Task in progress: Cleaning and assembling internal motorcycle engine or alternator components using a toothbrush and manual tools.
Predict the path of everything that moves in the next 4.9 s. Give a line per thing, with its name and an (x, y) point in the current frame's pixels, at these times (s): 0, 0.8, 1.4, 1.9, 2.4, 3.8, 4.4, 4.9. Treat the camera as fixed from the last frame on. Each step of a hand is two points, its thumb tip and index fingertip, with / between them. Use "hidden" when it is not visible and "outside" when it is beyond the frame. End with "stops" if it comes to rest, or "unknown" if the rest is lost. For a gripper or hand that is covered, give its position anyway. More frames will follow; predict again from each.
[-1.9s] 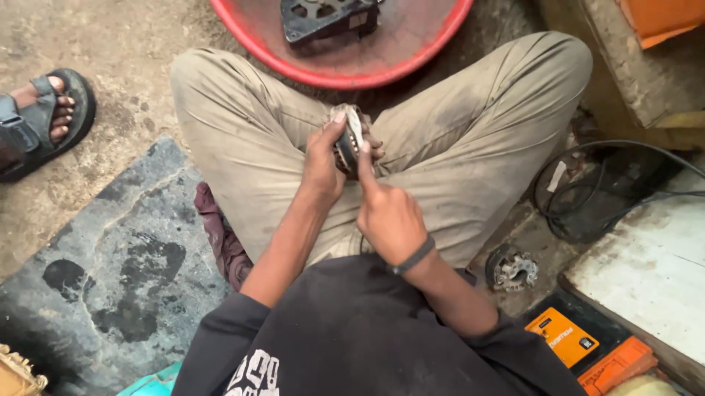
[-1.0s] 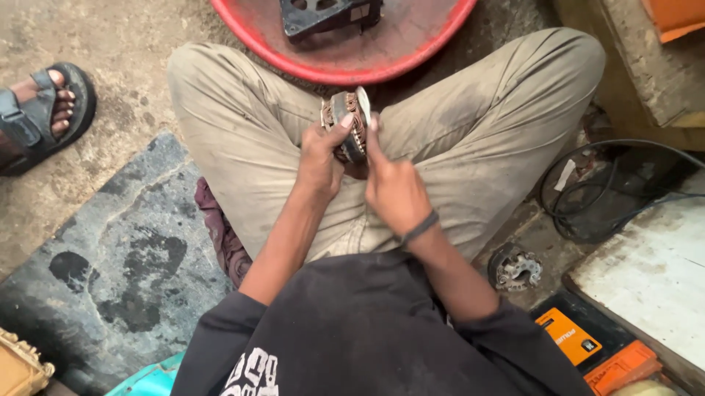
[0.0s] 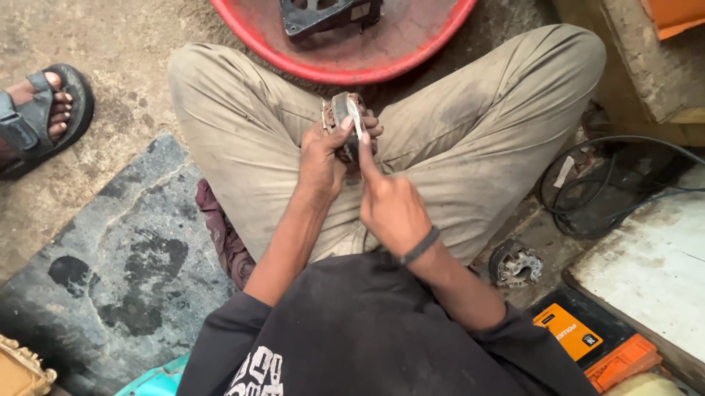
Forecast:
copper-wound stator ring: (344, 125) (350, 123) (358, 132) (349, 128) (348, 128) (345, 126) (343, 136) (346, 127)
white and blue toothbrush: (359, 130) (361, 131) (372, 159) (374, 168) (371, 159) (375, 172) (360, 134) (360, 112)
left hand: (348, 120)/(360, 108) (353, 119)/(361, 107) (355, 119)/(370, 124) (335, 105)/(354, 112) (337, 108)/(352, 113) (330, 99)/(351, 103) (337, 106)/(357, 110) (343, 102)/(362, 104)
right hand: (371, 190)/(367, 136) (373, 186)/(371, 130) (384, 216)/(382, 158) (388, 214)/(380, 166) (380, 203)/(372, 154) (387, 214)/(378, 166) (370, 180)/(366, 132) (372, 163)/(365, 116)

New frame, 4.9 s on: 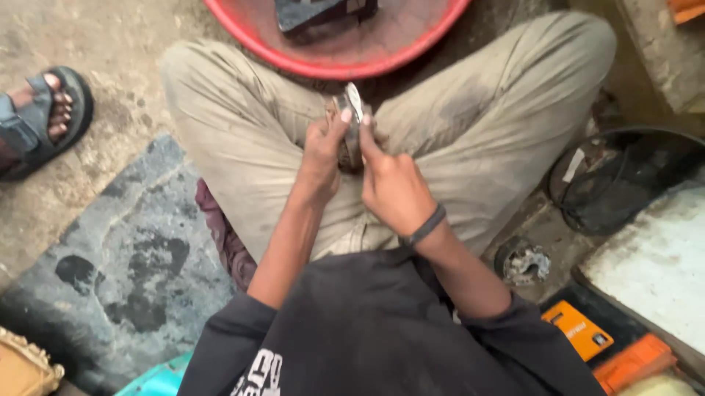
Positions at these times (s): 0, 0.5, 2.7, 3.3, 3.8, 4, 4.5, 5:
copper-wound stator ring: (346, 130) (352, 102) (335, 328) (374, 162) (379, 148) (380, 140) (379, 127) (373, 124)
white and blue toothbrush: (360, 116) (377, 111) hidden (476, 167) (486, 152) (443, 199) (426, 159) (411, 134)
left hand: (343, 105)/(362, 107) (371, 139)/(379, 121) (215, 360)/(354, 282) (275, 157)/(292, 125) (375, 109)/(395, 120) (373, 74)/(391, 108) (377, 71)/(382, 93) (376, 69)/(388, 91)
right hand: (373, 167)/(365, 119) (389, 171)/(383, 121) unknown

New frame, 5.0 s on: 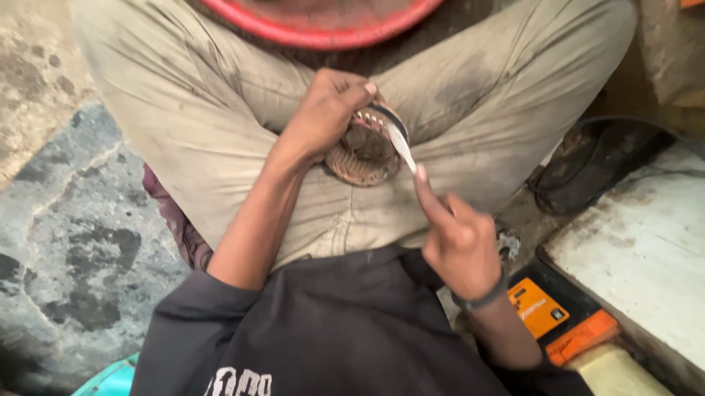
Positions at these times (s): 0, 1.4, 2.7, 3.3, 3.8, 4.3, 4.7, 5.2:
copper-wound stator ring: (366, 144) (367, 139) (368, 140) (367, 137) (366, 136) (367, 135) (369, 131) (361, 131)
white and blue toothbrush: (411, 163) (407, 153) (415, 170) (409, 148) (410, 170) (407, 166) (408, 184) (407, 154)
left hand: (371, 86)/(382, 109) (368, 78)/(360, 106) (375, 72)/(361, 108) (382, 90)/(372, 115) (376, 87)/(365, 109) (376, 81)/(370, 106) (378, 76)/(366, 102) (371, 75)/(364, 108)
right hand: (443, 218)/(414, 166) (428, 215)/(411, 165) (427, 214)/(425, 165) (409, 216)/(412, 163) (410, 221)/(412, 165) (401, 224)/(409, 169) (398, 237)/(405, 186) (395, 209)/(406, 161)

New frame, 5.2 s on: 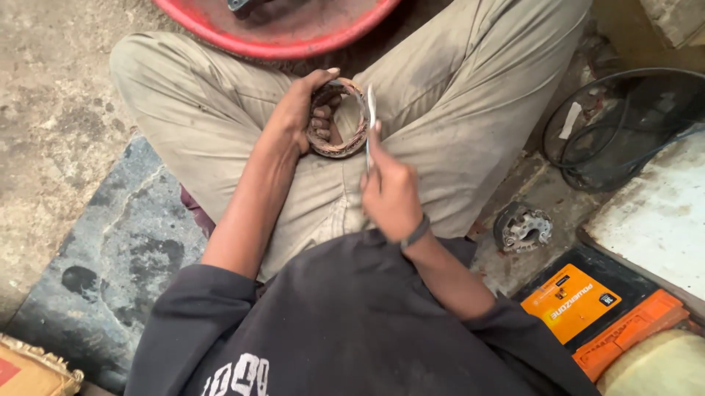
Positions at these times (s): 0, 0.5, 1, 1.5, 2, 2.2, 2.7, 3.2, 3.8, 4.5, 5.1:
copper-wound stator ring: (336, 118) (338, 125) (338, 130) (415, 146) (417, 151) (411, 152) (390, 137) (361, 123) (352, 120) (348, 107) (351, 115)
white and blue toothbrush: (371, 128) (372, 169) (395, 200) (476, 200) (459, 209) (448, 189) (469, 192) (396, 112) (389, 132) (361, 100) (380, 114)
left hand: (333, 67)/(332, 97) (334, 76)/(340, 99) (332, 77)/(329, 105) (370, 98)/(390, 128) (421, 139)/(412, 96) (411, 131)/(420, 103) (386, 110)/(390, 90) (353, 126)/(346, 79) (347, 95)/(356, 69) stops
right hand: (371, 180)/(372, 134) (374, 205)/(373, 159) (402, 229)/(393, 188) (470, 223)/(475, 179) (450, 229)/(465, 189) (440, 209)/(456, 166) (454, 210)/(478, 172) (396, 144)/(408, 97) (406, 173)/(392, 115) (387, 156)/(368, 103) (409, 152)/(376, 102)

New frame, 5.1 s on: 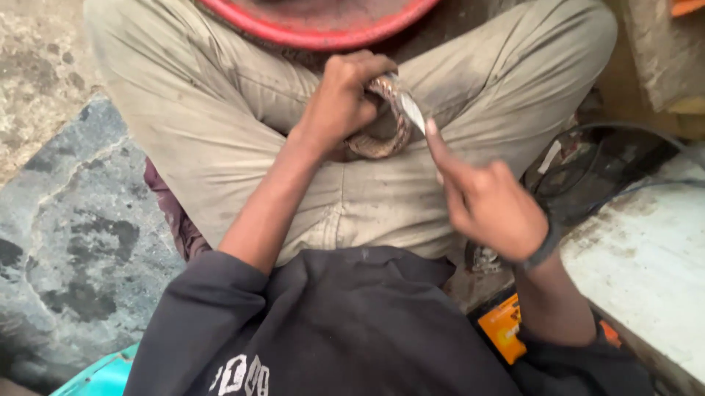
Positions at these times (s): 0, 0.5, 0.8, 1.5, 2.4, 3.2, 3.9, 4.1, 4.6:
copper-wound stator ring: (377, 116) (373, 108) (370, 98) (360, 96) (359, 74) (347, 77) (358, 84) (359, 89) (356, 81)
white and blue toothbrush: (422, 128) (407, 111) (406, 126) (395, 145) (396, 84) (384, 91) (399, 103) (399, 105) (398, 95)
left hand: (370, 94)/(391, 67) (372, 84)/(380, 62) (363, 82)/(373, 59) (343, 75)/(359, 56) (348, 58)/(351, 55) (340, 68)/(347, 62) (341, 71)/(349, 80) (348, 59)/(342, 90) (353, 53)/(346, 62)
right hand: (443, 174)/(423, 115) (415, 170)/(411, 110) (407, 180)/(408, 121) (393, 191)/(403, 135) (388, 152)/(399, 91) (374, 162)/(393, 102) (385, 145)/(406, 90) (391, 135)/(408, 82) (384, 145)/(403, 90)

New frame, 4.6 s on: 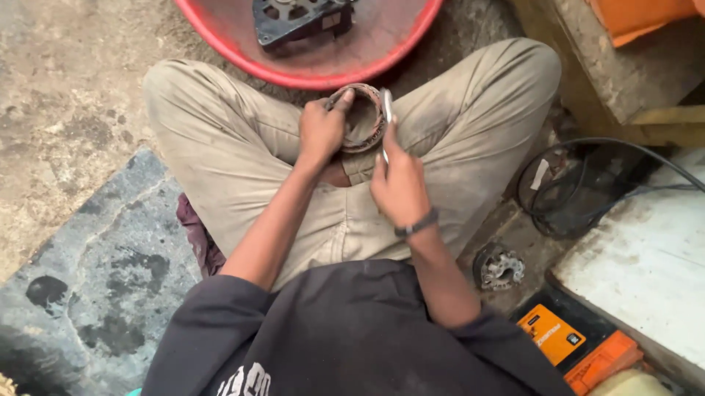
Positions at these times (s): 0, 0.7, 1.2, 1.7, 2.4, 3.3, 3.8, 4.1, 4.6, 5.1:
copper-wound stator ring: (356, 118) (364, 115) (361, 115) (366, 102) (365, 124) (369, 126) (365, 121) (370, 116) (360, 124) (352, 147)
white and blue toothbrush: (388, 124) (394, 124) (385, 152) (394, 118) (400, 134) (394, 146) (393, 128) (393, 135) (392, 128) (384, 155)
left hand: (351, 96)/(347, 104) (353, 93)/(346, 111) (347, 91)/(347, 110) (340, 87)/(339, 117) (362, 122)/(341, 117) (354, 109)/(341, 116) (346, 120)/(343, 119) (345, 120)/(344, 115) (344, 124)/(332, 127) (350, 130)/(345, 104)
right hand: (379, 165)/(392, 120) (377, 167)/(395, 122) (376, 183)/(391, 137) (380, 156)/(397, 111) (394, 173)/(405, 124) (383, 189)/(400, 135) (384, 179)/(397, 126) (382, 185)/(395, 131) (381, 179)/(397, 129) (384, 187)/(384, 138)

